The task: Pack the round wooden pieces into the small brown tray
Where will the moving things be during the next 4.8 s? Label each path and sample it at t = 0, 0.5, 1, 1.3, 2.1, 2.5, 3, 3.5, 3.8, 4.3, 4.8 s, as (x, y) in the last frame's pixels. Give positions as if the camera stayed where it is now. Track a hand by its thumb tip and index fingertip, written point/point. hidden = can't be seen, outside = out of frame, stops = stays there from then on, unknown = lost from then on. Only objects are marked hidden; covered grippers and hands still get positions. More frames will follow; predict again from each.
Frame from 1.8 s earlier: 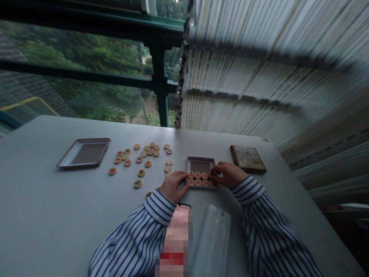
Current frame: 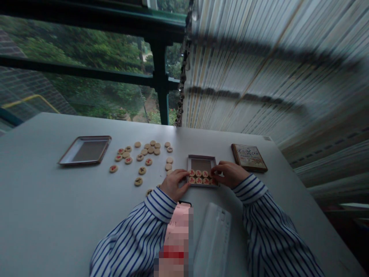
left hand: (189, 183)/(191, 175) (189, 183)/(192, 175) (189, 179)/(190, 172) (183, 171)/(184, 168) (177, 173)/(179, 168) (162, 173)/(163, 168) (134, 163)/(134, 157) (119, 158)/(119, 152) (118, 156)/(118, 150) (120, 159)/(121, 152) (122, 160)/(122, 152)
right hand: (213, 175)/(211, 174) (213, 174)/(212, 173) (219, 162)/(217, 161) (219, 159)/(217, 159) (213, 165)/(208, 161) (204, 162)/(199, 159) (182, 155)/(178, 152) (159, 155)/(154, 153) (149, 156)/(144, 155) (140, 159)/(135, 157) (139, 162)/(135, 160)

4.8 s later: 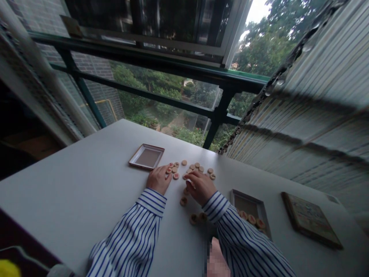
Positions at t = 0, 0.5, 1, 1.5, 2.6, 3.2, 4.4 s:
round wooden piece with red character: (165, 175) (166, 175) (167, 174) (168, 172) (177, 174) (194, 181) (235, 202)
left hand: (170, 174)/(172, 167) (170, 173)/(171, 167) (170, 173)/(172, 165) (172, 171)/(172, 164) (178, 176)/(177, 166) (194, 183)/(194, 173) (233, 205)/(234, 194)
right hand: (188, 182)/(184, 178) (188, 183)/(183, 179) (188, 183)/(184, 178) (189, 183)/(185, 178) (198, 184)/(194, 178) (213, 193)/(208, 185) (249, 208)/(242, 199)

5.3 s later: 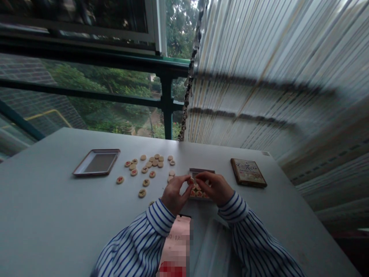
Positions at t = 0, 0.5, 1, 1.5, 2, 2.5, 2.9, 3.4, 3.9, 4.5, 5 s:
round wooden piece with red character: (190, 182) (190, 183) (190, 184) (190, 184) (190, 183) (191, 184) (190, 183) (192, 183) (203, 178) (210, 178) (212, 180)
left hand: (190, 186)/(190, 177) (190, 187)/(190, 179) (189, 186)/(189, 181) (189, 186)/(190, 184) (188, 184)/(187, 180) (190, 185)/(189, 182) (188, 184)/(188, 181) (189, 185)/(189, 182) (187, 189)/(189, 184) (188, 192)/(191, 186) (187, 192)/(192, 186)
right hand: (198, 181)/(195, 179) (193, 185)/(191, 182) (194, 184)/(191, 182) (195, 185)/(190, 183) (194, 184)/(191, 181) (195, 184)/(191, 182) (193, 187)/(190, 182) (194, 187)/(192, 182) (206, 183)/(203, 178) (212, 181)/(211, 179) (212, 180)/(212, 180)

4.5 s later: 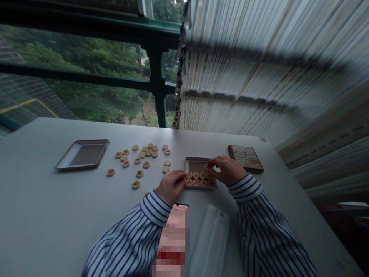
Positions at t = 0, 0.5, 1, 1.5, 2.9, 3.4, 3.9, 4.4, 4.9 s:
left hand: (184, 181)/(188, 175) (184, 181)/(188, 175) (184, 181)/(188, 176) (184, 181)/(188, 176) (185, 182)/(188, 176) (184, 182)/(188, 176) (185, 181)/(189, 176) (186, 180)/(188, 175) (173, 178)/(176, 172)
right hand: (210, 169)/(209, 167) (210, 168)/(209, 167) (209, 168)/(209, 169) (209, 169)/(209, 166) (211, 170)/(208, 169) (211, 170)/(208, 168) (211, 168)/(209, 165) (211, 167)/(209, 164) (208, 163)/(203, 160)

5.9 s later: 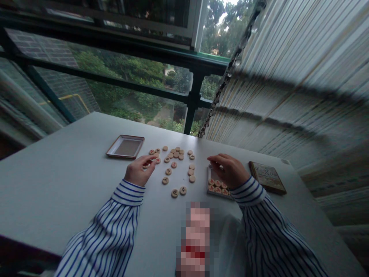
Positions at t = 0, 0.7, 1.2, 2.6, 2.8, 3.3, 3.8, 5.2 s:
round wooden piece with red character: hidden (145, 165) (145, 166) (145, 163) (146, 163) (147, 162) (149, 162) (182, 170)
left hand: (156, 162)/(157, 157) (148, 165)/(149, 159) (148, 167)/(149, 160) (147, 164)/(148, 159) (148, 164)/(148, 158) (149, 163)/(147, 157) (153, 164)/(150, 159) (184, 172)/(183, 164)
right hand: (214, 163)/(207, 160) (181, 155)/(176, 154) (167, 164)/(162, 162) (169, 168)/(163, 165) (168, 168)/(164, 165) (167, 168)/(163, 166) (172, 162)/(167, 159) (204, 166)/(198, 162)

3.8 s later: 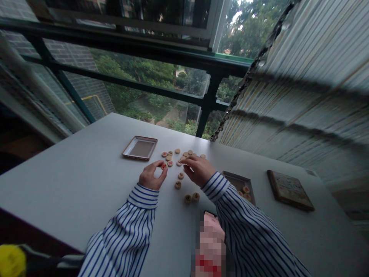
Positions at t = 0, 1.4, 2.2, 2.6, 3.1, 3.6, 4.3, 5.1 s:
round wooden piece with red character: (163, 165) (197, 177) (216, 175) (223, 173) (233, 170) (237, 171) (240, 173) (239, 174)
left hand: (166, 168)/(164, 162) (198, 179)/(197, 169) (218, 179)/(219, 169) (225, 177)/(226, 166) (234, 175)/(237, 164) (238, 177)/(241, 166) (241, 176)/(241, 169) (241, 176)/(239, 171)
right hand: (186, 167)/(180, 163) (221, 174)/(214, 168) (237, 179)/(230, 173) (246, 176)/(238, 170) (250, 175)/(243, 171) (244, 175)/(240, 173) (245, 175)/(241, 173) (245, 177)/(238, 173)

